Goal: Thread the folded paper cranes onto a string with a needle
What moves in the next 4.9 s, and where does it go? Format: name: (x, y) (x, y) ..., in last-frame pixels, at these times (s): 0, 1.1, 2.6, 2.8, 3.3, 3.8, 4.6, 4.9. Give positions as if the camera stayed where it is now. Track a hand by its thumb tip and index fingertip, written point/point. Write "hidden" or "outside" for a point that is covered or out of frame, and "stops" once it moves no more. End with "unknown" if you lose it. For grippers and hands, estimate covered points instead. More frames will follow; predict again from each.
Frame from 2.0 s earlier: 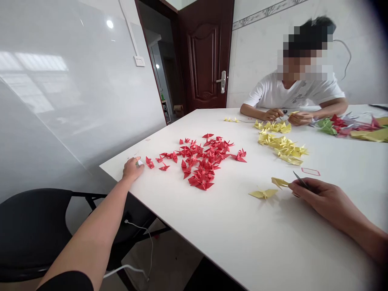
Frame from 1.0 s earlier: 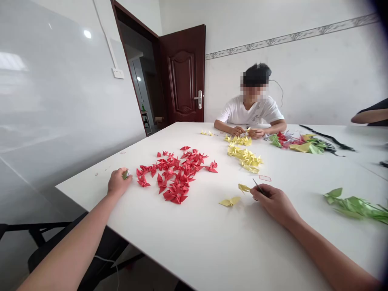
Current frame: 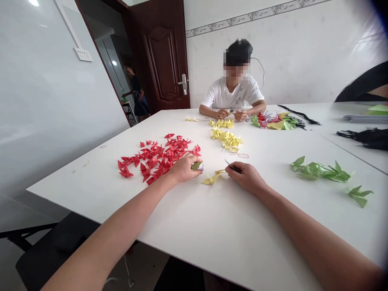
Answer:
black thread snips: (233, 167) (240, 161) (244, 158) (243, 161) (241, 163) (241, 163) (235, 166) (232, 163)
pale lavender paper crane: (200, 168) (227, 162) (231, 161) (230, 164) (229, 164) (229, 166) (231, 161) (231, 161)
green paper crane: hidden hidden hidden (217, 164) (217, 164) (217, 164) (217, 155) (219, 157)
green paper crane: (196, 166) (196, 165) (213, 164) (211, 166) (208, 169) (211, 170) (219, 163) (219, 163)
left hand: (201, 172)/(202, 164) (200, 158)/(196, 152) (222, 167)/(222, 163) (217, 178)/(220, 179) (206, 168)/(206, 164) (209, 171)/(210, 170) (216, 160)/(213, 159) (214, 161)/(214, 161)
right hand: (226, 168)/(228, 174) (230, 161)/(229, 166) (236, 161)/(235, 165) (234, 161)/(234, 166) (233, 164)/(233, 166) (232, 163)/(233, 161) (228, 165)/(226, 162) (230, 163)/(224, 165)

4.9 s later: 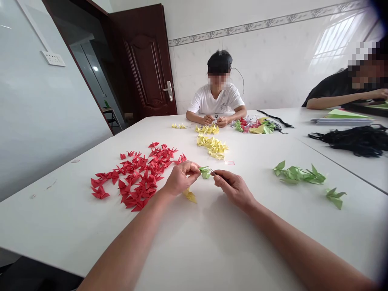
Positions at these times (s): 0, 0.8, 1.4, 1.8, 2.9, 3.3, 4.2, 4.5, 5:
black thread snips: (218, 175) (221, 177) (232, 173) (283, 161) (219, 183) (218, 183) (257, 165) (245, 168) (219, 180)
pale lavender paper crane: (217, 174) (217, 174) (217, 174) (217, 174) (217, 174) (217, 174) (217, 174) (217, 174) (208, 174)
green paper crane: (204, 170) (210, 171) hidden hidden (256, 163) (256, 163) hidden hidden hidden
green paper crane: (206, 175) (206, 175) (206, 175) (206, 173) (207, 178) (206, 178) (255, 161) (259, 164) (259, 164)
left hand: (200, 175)/(199, 175) (203, 175)/(205, 177) (202, 175)/(204, 168) (209, 178)/(207, 165) (208, 182)/(208, 168) (208, 182)/(208, 169) (207, 178)/(207, 172) (207, 179)/(208, 174) (211, 183)/(212, 172)
right hand: (216, 177)/(210, 177) (215, 177)/(211, 183) (224, 170)/(223, 173) (273, 160)/(280, 159) (212, 183)/(209, 184) (212, 182)/(209, 184) (253, 164)/(253, 166) (237, 166)/(235, 165) (213, 179)/(209, 178)

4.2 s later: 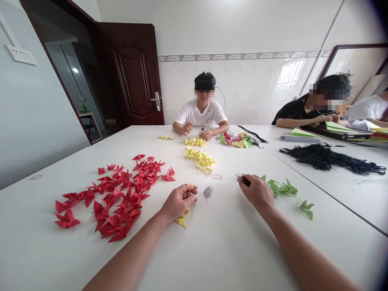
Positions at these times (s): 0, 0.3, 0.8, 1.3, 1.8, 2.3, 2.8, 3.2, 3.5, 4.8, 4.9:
black thread snips: (244, 180) (233, 183) (210, 196) (206, 198) (206, 198) (205, 198) (209, 198) (216, 194) hidden (209, 194) (209, 194)
yellow paper crane: hidden hidden hidden hidden hidden hidden hidden (182, 209) (182, 209) (197, 197) (197, 194)
pale lavender paper crane: (208, 192) (208, 192) (199, 191) (191, 191) (194, 193) (195, 194) (198, 194) (209, 203) hidden hidden hidden
left hand: (198, 196)/(197, 189) (198, 196)/(199, 191) (201, 201)/(202, 188) (195, 194)/(196, 185) (195, 197)/(198, 188) (196, 197)/(199, 190) (198, 199)/(198, 183) (194, 192)/(192, 180) (190, 189)/(189, 180) (196, 197)/(197, 188) (195, 196)/(196, 186)
right hand: (240, 179)/(239, 180) (225, 181)/(224, 180) (204, 196)/(199, 195) (202, 198)/(200, 196) (202, 197)/(198, 201) (202, 198)/(198, 201) (198, 203)/(197, 194) (208, 193)/(211, 199) unknown

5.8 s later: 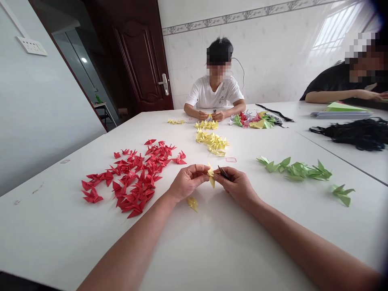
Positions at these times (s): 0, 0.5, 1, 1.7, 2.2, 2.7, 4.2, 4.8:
left hand: (209, 178)/(210, 169) (210, 177)/(208, 166) (208, 172)/(208, 169) (211, 175)/(207, 162) (213, 178)/(211, 168) (211, 178)/(211, 173) (205, 168)/(209, 169) (207, 173)/(205, 167)

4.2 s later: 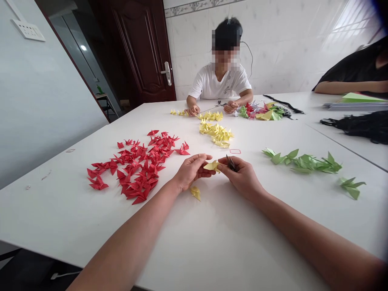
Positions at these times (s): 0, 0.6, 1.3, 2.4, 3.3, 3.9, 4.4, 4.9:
black thread snips: (232, 164) (232, 165) (225, 170) (224, 170) (228, 167) (227, 173) (227, 174) (229, 170)
left hand: (209, 157)/(212, 159) (211, 162)/(209, 156) (212, 166)/(212, 160) (210, 169)/(212, 161) (208, 166)/(209, 155) (215, 169)/(214, 162) (217, 170)/(216, 168) (215, 166)/(214, 166)
right hand: (218, 166)/(219, 164) (220, 163)/(219, 160) (217, 170)/(212, 169) (217, 170)/(212, 169) (220, 168)/(218, 163) (220, 173)/(214, 167) (220, 173)/(217, 172) (221, 171)/(218, 168)

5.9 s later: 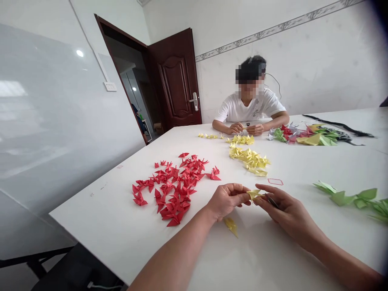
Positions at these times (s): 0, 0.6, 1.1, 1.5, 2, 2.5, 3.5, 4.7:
black thread snips: (272, 201) (274, 198) (271, 202) (277, 178) (284, 190) (275, 199) (268, 207) (278, 203)
yellow paper crane: (253, 195) (252, 190) (252, 194) (263, 173) (264, 179) stops
yellow paper crane: (231, 226) (231, 226) (231, 226) (231, 226) (238, 221) (250, 200) (250, 198) (246, 200)
left hand: (255, 195)/(253, 194) (248, 187)/(247, 181) (258, 201)/(254, 193) (238, 190)/(236, 186) (243, 234)/(243, 222) (257, 203)/(250, 198) (253, 204)/(255, 196) (256, 210)/(249, 189)
right hand: (258, 199)/(255, 186) (260, 196)/(259, 201) (259, 199)/(256, 200) (266, 180)/(266, 182) (271, 192)/(270, 192) (263, 195)/(258, 190) (259, 204)/(253, 204) (260, 201)/(259, 194)

